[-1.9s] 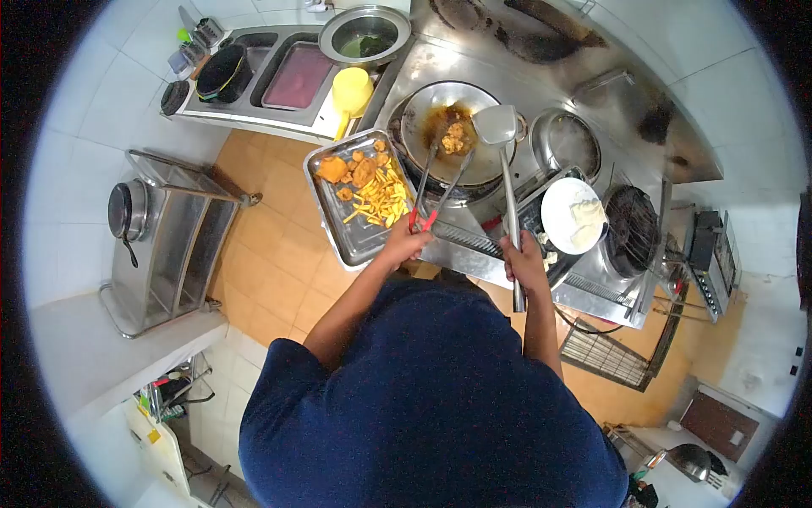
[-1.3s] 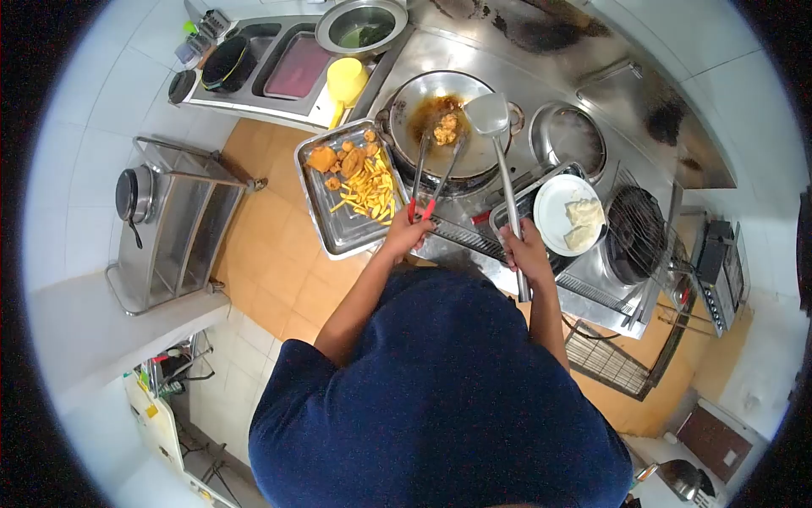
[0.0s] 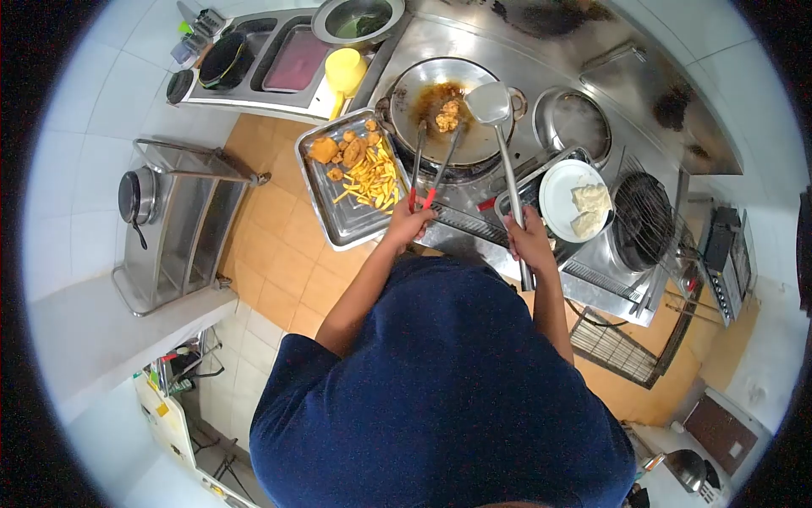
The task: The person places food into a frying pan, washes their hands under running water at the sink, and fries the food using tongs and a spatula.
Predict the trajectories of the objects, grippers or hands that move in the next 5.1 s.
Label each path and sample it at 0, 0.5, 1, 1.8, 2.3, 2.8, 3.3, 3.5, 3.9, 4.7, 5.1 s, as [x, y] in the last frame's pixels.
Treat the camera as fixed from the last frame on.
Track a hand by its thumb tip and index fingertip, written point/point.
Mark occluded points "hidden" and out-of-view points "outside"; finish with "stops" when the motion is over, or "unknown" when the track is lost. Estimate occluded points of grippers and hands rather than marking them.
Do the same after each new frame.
metal tongs with red handles: [429, 168] [425, 165] [423, 155] [423, 155] [421, 155] [433, 164] [438, 148] [438, 147] [439, 151] stops
left hand: [436, 214]/[426, 207] [431, 210]/[423, 205] [432, 200]/[423, 199] [433, 201]/[425, 199] [431, 199]/[426, 199] [435, 204]/[427, 200] [437, 183]/[427, 179] [438, 182]/[429, 182] [437, 186]/[430, 187] stops

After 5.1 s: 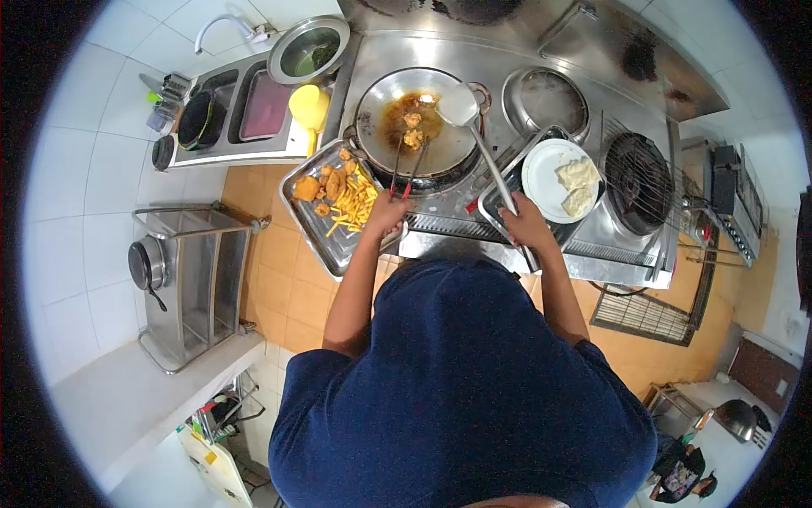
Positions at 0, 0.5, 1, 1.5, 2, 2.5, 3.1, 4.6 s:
metal tongs with red handles: [406, 169] [413, 162] [411, 163] [398, 168] [393, 171] [367, 191] [327, 249] [393, 161]
long metal spatula: [488, 161] [492, 165] [494, 164] [488, 162] [485, 165] [471, 160] [403, 203] [481, 150]
golden fried food piece: [414, 138] [418, 136] [417, 136] [402, 137] [395, 138] [367, 145] [303, 214] hidden
left hand: [412, 204]/[406, 205] [418, 198]/[413, 201] [417, 198]/[412, 204] [407, 199]/[403, 203] [403, 201]/[401, 204] [368, 227]/[377, 221] [339, 284]/[345, 277] [395, 201]/[378, 177]
right hand: [501, 211]/[506, 207] [502, 215]/[506, 212] [504, 214]/[509, 215] [499, 212]/[505, 210] [497, 213]/[502, 211] [487, 210]/[491, 209] [446, 251]/[447, 241] [501, 214]/[509, 204]

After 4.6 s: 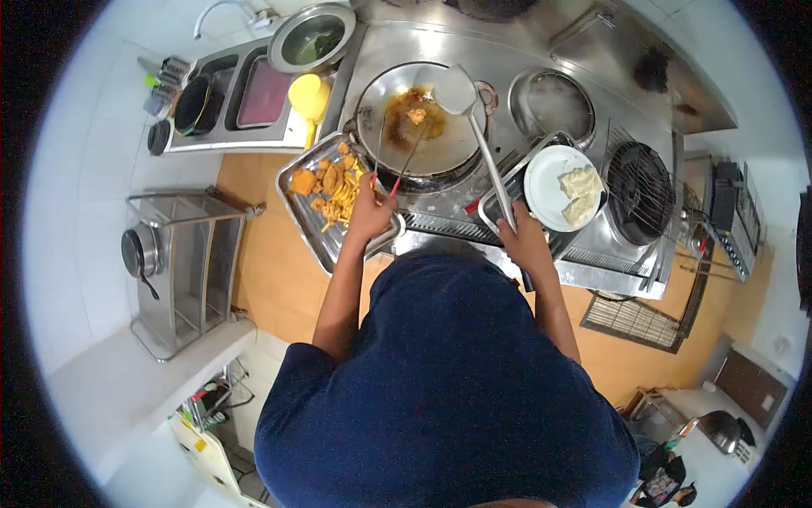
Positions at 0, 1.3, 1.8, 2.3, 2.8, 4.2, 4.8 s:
metal tongs with red handles: [393, 160] [402, 147] [390, 140] [374, 124] [414, 148] [411, 151] [385, 158]
long metal spatula: [486, 155] [493, 148] [501, 154] stops
left hand: [394, 201]/[378, 176] [381, 177]/[397, 171] [362, 189]/[390, 175] [367, 166]/[368, 161] [411, 183]/[398, 163] [409, 183]/[395, 164] [378, 177]/[392, 173]
right hand: [502, 222]/[510, 211] [505, 212]/[510, 207] [514, 221]/[517, 213] [517, 217]/[525, 210] [516, 208]/[524, 202] [515, 206]/[521, 197] [515, 212]/[520, 206]

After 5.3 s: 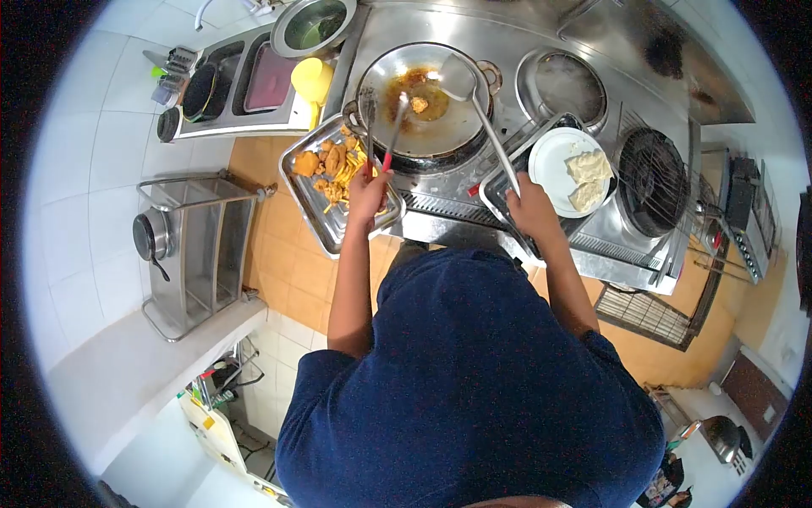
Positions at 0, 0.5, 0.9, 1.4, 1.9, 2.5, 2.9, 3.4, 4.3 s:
metal tongs with red handles: [382, 137] [400, 144] [399, 144] [399, 148] [392, 152] [378, 170] [331, 200] [379, 178] [449, 165]
long metal spatula: [494, 137] [495, 147] [487, 144] [494, 142] [470, 153] [464, 165] [445, 182] [470, 170] [514, 182]
golden fried food piece: [419, 104] [419, 104] [419, 104] [419, 104] [399, 123] [394, 135] [360, 153] [342, 149] hidden
left hand: [389, 172]/[383, 170] [401, 178]/[389, 165] [399, 175]/[388, 162] [400, 177]/[391, 166] [393, 183]/[390, 187] [384, 205]/[379, 198] [352, 235]/[338, 220] [390, 219]/[379, 205] [445, 209]/[433, 202]
right hand: [509, 192]/[517, 185] [507, 192]/[511, 184] [509, 190]/[513, 179] [508, 188]/[512, 180] [498, 199]/[498, 190] [498, 213]/[496, 202] [484, 238]/[486, 226] [495, 227]/[499, 225] [515, 237]/[516, 235]

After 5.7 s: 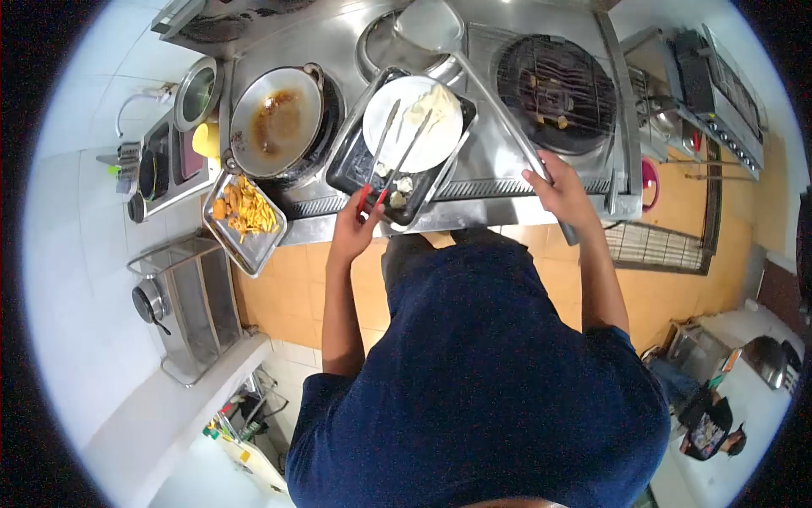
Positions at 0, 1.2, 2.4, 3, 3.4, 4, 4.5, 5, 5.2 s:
metal tongs with red handles: [391, 156] [288, 190] [229, 166] [303, 141] [341, 130] [335, 126] [328, 134] [321, 135] [315, 137]
long metal spatula: [495, 103] [347, 137] [252, 158] [308, 149] [332, 129] [338, 135] [333, 140] [326, 143] [321, 144]
left hand: [382, 208]/[373, 188] [314, 221]/[312, 222] [267, 195]/[260, 193] [340, 189]/[324, 184] [371, 186]/[354, 181] [370, 190]/[353, 183] [365, 193]/[347, 189] [361, 194]/[344, 191] [355, 192]/[337, 191]
right hand: [525, 175]/[529, 167] [393, 174]/[389, 169] [281, 188]/[280, 181] [396, 130]/[390, 124] [438, 99]/[431, 96] [439, 99]/[431, 93] [440, 108]/[432, 98] [435, 118]/[439, 102] [435, 123]/[440, 105]

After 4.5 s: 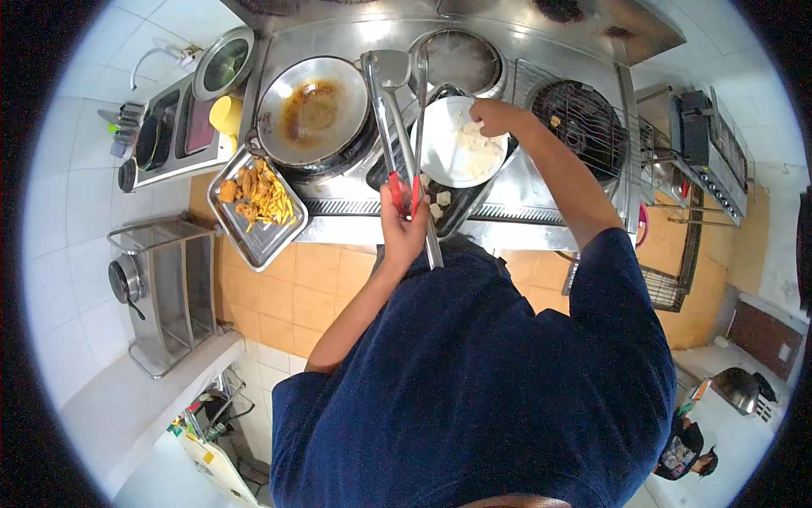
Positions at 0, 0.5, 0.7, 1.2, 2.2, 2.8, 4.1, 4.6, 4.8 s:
metal tongs with red handles: [401, 133] [391, 133] [386, 133] [387, 139] [341, 146] [246, 194] [264, 180] [321, 201] [317, 212]
long metal spatula: [405, 141] [395, 142] [391, 142] [389, 144] [348, 150] [250, 192] [277, 185] [359, 199] [346, 209]
pale folded dough wrap: [476, 135] [478, 134] [479, 134] [477, 134] [427, 116] [337, 118] [323, 111] stops
left hand: [426, 199]/[411, 192] [421, 199]/[404, 193] [416, 197]/[399, 192] [415, 202]/[399, 195] [381, 207]/[362, 202] [293, 237]/[273, 234] [301, 235]/[282, 223] [384, 249]/[357, 234] [377, 251]/[349, 238]
right hand: [484, 132]/[477, 122] [479, 141]/[483, 126] [479, 145]/[485, 129] [485, 146]/[475, 128] [431, 116]/[415, 101] [336, 120]/[326, 113] [433, 139]/[422, 130] [543, 232]/[535, 217] [524, 214]/[521, 215]

